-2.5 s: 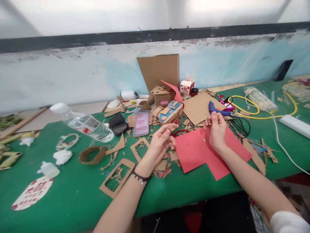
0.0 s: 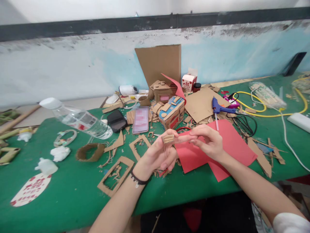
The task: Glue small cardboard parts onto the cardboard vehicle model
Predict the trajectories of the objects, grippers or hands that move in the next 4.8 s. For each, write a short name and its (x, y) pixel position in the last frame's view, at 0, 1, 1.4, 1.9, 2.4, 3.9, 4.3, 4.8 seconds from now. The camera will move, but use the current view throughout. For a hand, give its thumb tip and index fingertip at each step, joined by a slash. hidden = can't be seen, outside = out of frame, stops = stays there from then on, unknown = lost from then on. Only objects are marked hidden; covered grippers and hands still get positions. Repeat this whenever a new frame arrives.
small rolled cardboard piece: (168, 139) (170, 140) (176, 143) (175, 141) (177, 129) (179, 131) (176, 129) (175, 127)
blue hot glue gun: (217, 107) (217, 107) (217, 107) (217, 107) (217, 107) (219, 104) (223, 99) (216, 106)
left hand: (160, 137)/(177, 138) (161, 137)/(177, 138) (169, 143)/(183, 143) (169, 141)/(181, 140) (180, 133)/(177, 125) (182, 136)/(179, 126) (180, 133)/(176, 122) (178, 132)/(174, 123)
right hand: (191, 141)/(190, 136) (190, 144)/(191, 132) (189, 140)/(195, 139) (200, 124)/(196, 132) (205, 114)/(202, 113) (222, 108)/(223, 102) (219, 104)/(221, 99) (211, 111)/(207, 115)

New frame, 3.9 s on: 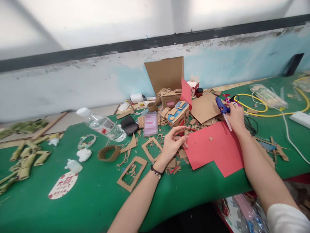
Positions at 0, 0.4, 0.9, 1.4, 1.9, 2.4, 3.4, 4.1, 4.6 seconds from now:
blue hot glue gun: (221, 106) (224, 102) (218, 109) (210, 121) (205, 125) (204, 126) stops
left hand: (189, 136)/(186, 128) (187, 133)/(183, 124) (185, 132)/(181, 125) (185, 132)/(178, 127) (188, 133)/(179, 129) stops
right hand: (224, 110)/(224, 105) (221, 107)/(222, 102) (214, 113)/(210, 117) (207, 126)/(204, 129) (202, 130)/(205, 134) (201, 131)/(205, 133) (199, 132)/(199, 131) (200, 132)/(200, 130) (199, 133)/(202, 133)

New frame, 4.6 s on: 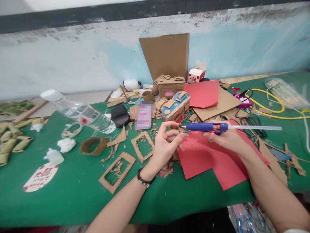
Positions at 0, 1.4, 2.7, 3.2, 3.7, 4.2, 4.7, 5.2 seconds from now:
blue hot glue gun: (206, 127) (208, 128) (209, 126) (214, 119) (227, 109) (213, 124) (215, 126) (214, 127)
left hand: (186, 133)/(176, 127) (186, 133)/(177, 128) (185, 132)/(176, 127) (184, 130)/(175, 126) (183, 132)/(173, 125) (182, 134)/(173, 126) (183, 139)/(177, 129) (183, 139)/(176, 129)
right hand: (199, 134)/(203, 133) (200, 135)/(205, 133) (201, 133)/(210, 133) (206, 123)/(210, 123) (222, 112)/(217, 119) (209, 130)/(207, 132) (211, 131)/(211, 133) (211, 132)/(213, 137)

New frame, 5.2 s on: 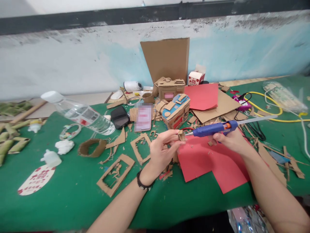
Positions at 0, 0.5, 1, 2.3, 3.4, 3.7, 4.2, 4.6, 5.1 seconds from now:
small rolled cardboard piece: (182, 136) (182, 135) (173, 125) (183, 134) (188, 132) (190, 132) (198, 128) (197, 125) (196, 124)
blue hot glue gun: (214, 129) (212, 130) (229, 111) (219, 111) (223, 114) stops
left hand: (183, 142)/(176, 132) (185, 141)/(178, 130) (175, 129)/(169, 124) (187, 137)/(181, 131) (187, 136)/(187, 129) (190, 136)/(190, 127) (174, 128)/(175, 136) (160, 121)/(167, 125) (169, 126)/(174, 119)
right hand: (210, 134)/(213, 139) (207, 134)/(207, 134) (223, 111)/(220, 118) (219, 119)/(221, 110) (189, 137)/(191, 130) (191, 136)/(194, 130) (196, 129)/(200, 124) stops

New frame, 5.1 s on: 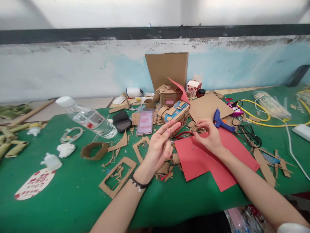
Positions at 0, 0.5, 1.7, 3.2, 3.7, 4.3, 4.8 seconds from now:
small rolled cardboard piece: (194, 128) (194, 127) (200, 124) (175, 111) (174, 112) (172, 112) (171, 113)
cardboard vehicle model with blue top: (176, 114) (176, 114) (180, 118) (176, 122) stops
left hand: (172, 129)/(175, 124) (169, 129)/(173, 124) (175, 131)/(170, 117) (179, 128)/(172, 114) (178, 127)/(171, 113) (144, 127)/(139, 112) (158, 122)/(155, 111)
right hand: (194, 132)/(198, 127) (195, 130)/(197, 124) (199, 127)/(203, 126) (176, 106)/(180, 111) (176, 108)/(177, 108) (174, 107)/(176, 109) (172, 112)/(177, 109)

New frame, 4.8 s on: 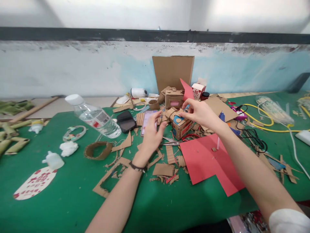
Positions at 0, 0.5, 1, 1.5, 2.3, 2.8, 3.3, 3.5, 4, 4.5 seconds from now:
left hand: (165, 122)/(161, 112) (183, 132)/(175, 114) stops
right hand: (178, 113)/(183, 111) (182, 108)/(186, 109) (188, 109)/(187, 107) (188, 112)/(185, 109) (185, 110)/(183, 111) (187, 108)/(186, 108) (182, 111)/(181, 112) (182, 110)/(181, 112) (183, 109)/(181, 111) (179, 111)/(181, 111)

